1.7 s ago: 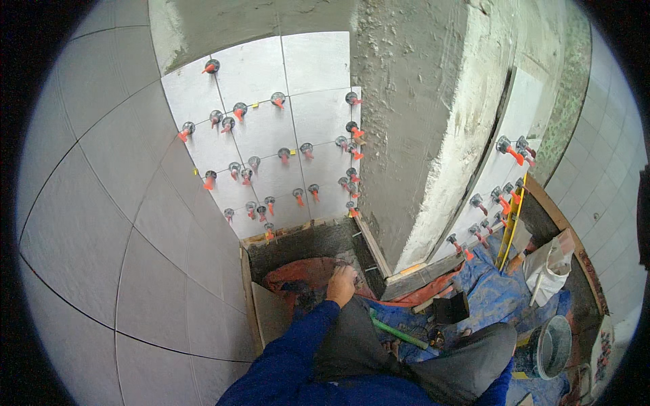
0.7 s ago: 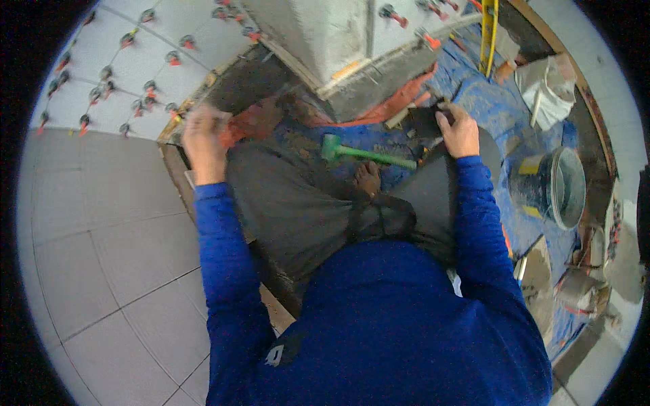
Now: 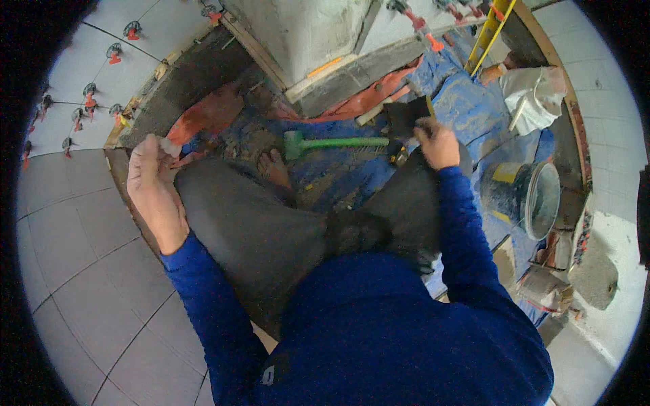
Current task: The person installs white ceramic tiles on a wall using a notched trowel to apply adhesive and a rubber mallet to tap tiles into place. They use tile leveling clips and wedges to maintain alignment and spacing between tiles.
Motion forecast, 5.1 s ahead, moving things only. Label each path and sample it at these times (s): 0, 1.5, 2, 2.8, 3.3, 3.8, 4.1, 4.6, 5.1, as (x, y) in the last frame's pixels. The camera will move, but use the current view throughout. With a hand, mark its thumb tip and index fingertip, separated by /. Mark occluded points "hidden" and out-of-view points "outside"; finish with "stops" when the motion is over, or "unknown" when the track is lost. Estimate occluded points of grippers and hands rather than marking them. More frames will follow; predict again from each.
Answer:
left hand: (137, 141)/(148, 131) (239, 157)/(220, 151) (203, 144)/(201, 148) unknown
right hand: (417, 128)/(420, 122) (459, 145)/(462, 142) (385, 148)/(383, 139) unknown

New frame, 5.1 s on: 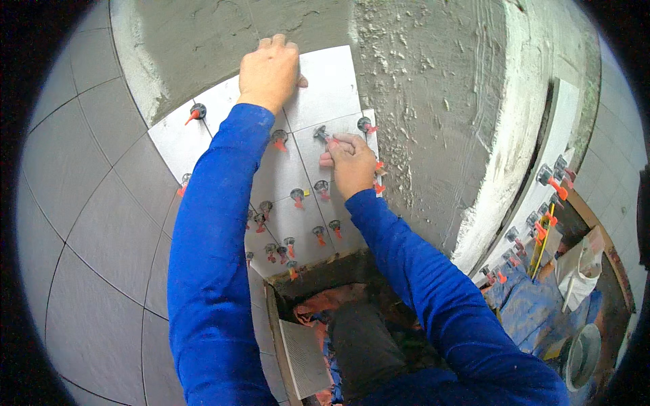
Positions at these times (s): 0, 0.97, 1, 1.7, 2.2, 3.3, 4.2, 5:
grey tile leveling clip with red handle: (322, 134) (311, 136) (311, 136) (310, 127) stops
left hand: (301, 80)/(287, 55) (306, 73)/(288, 55) (306, 73)/(288, 55) (305, 72)/(285, 75) (304, 138)/(323, 126) (315, 137)/(335, 114) (298, 141)/(325, 134) (316, 185)/(329, 170)
right hand: (330, 143)/(333, 139) (315, 142)/(318, 143) (314, 140)/(317, 141) (308, 138)/(319, 134) (309, 136)/(321, 130) (317, 130)/(322, 128) (311, 163)/(326, 150) (348, 195)/(354, 186)

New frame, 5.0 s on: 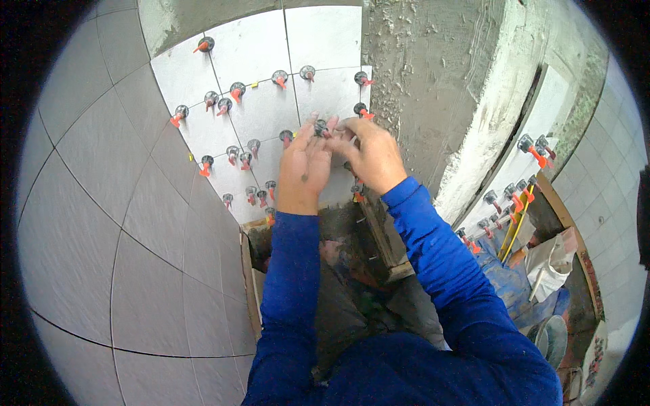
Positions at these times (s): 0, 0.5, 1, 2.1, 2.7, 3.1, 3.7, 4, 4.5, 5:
grey tile leveling clip with red handle: (322, 129) (346, 123) (351, 115) (349, 79) (349, 79) (348, 72) stops
left hand: (309, 125)/(322, 114) (334, 121)/(334, 102) (352, 112)/(351, 108) (337, 23)/(328, 9) (334, 23)/(327, 11) (334, 21)/(326, 9) (339, 104)/(344, 109) (331, 67)/(349, 78) (324, 63)/(339, 82) (343, 59)/(352, 63)
right hand: (340, 136)/(345, 129) (357, 129)/(351, 137) (364, 122)/(363, 122) (350, 87)/(348, 89) (349, 87)/(344, 88) (351, 72)/(344, 81) (349, 74)/(357, 76) (346, 74)/(354, 76) stops

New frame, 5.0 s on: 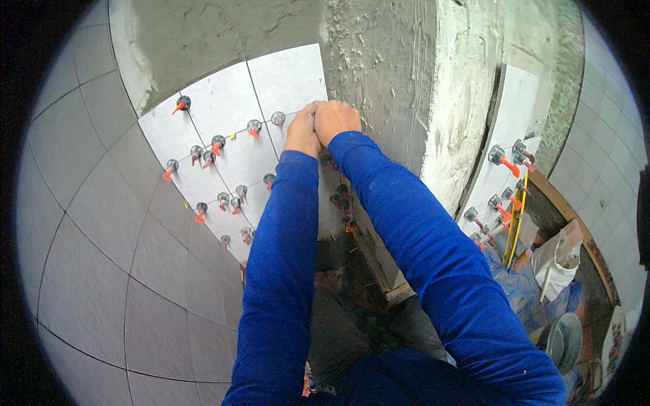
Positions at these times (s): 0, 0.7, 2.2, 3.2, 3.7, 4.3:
left hand: (314, 97)/(323, 99) (313, 102)/(325, 102) (312, 103)/(326, 104) (276, 124)/(289, 121) (277, 120)/(290, 110) (272, 111)/(288, 108)
right hand: (320, 112)/(323, 115) (321, 112)/(326, 115) (322, 109)/(326, 112) (288, 124)/(294, 123) (286, 122)/(293, 121) (283, 123)/(293, 121)

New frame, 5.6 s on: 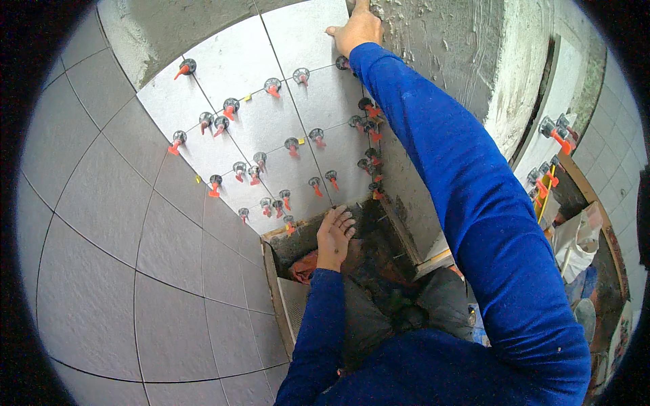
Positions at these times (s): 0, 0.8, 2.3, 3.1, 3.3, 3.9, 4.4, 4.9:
left hand: (332, 212)/(343, 209) (271, 41)/(261, 10) (269, 37)/(260, 16) (268, 36)/(259, 14) (268, 36)/(258, 15) (259, 30)/(247, 6) (277, 35)/(266, 14) (298, 43)/(281, 31)
right hand: (332, 29)/(353, 6) (323, 9)/(340, 4) (336, 3)/(337, 4) (330, 7)/(338, 8) stops

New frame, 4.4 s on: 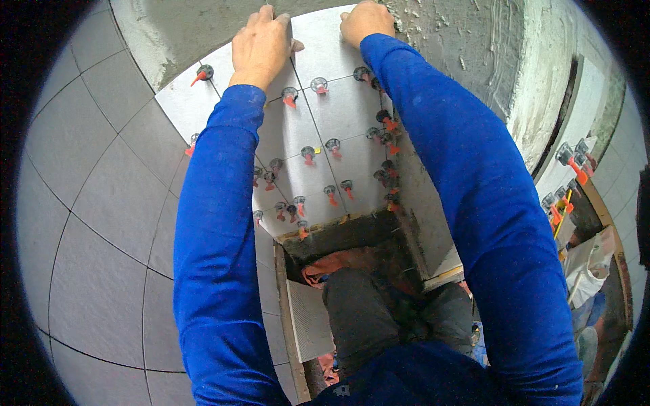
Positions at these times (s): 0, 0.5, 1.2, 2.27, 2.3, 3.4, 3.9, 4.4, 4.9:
left hand: (296, 43)/(284, 21) (315, 53)/(297, 40) (364, 233)/(370, 236) (385, 238)/(383, 238) (386, 238)/(383, 238) (317, 80)/(332, 72) (316, 91)/(333, 78) (316, 91)/(335, 77) (308, 81)/(327, 83)
right hand: (347, 16)/(356, 20) (350, 17)/(356, 19) (371, 119)/(385, 105) (398, 248)/(401, 252) (398, 247)/(401, 252) (333, 93)/(337, 92) (331, 95)/(337, 93) (328, 94)/(335, 94) (320, 85)/(326, 97)

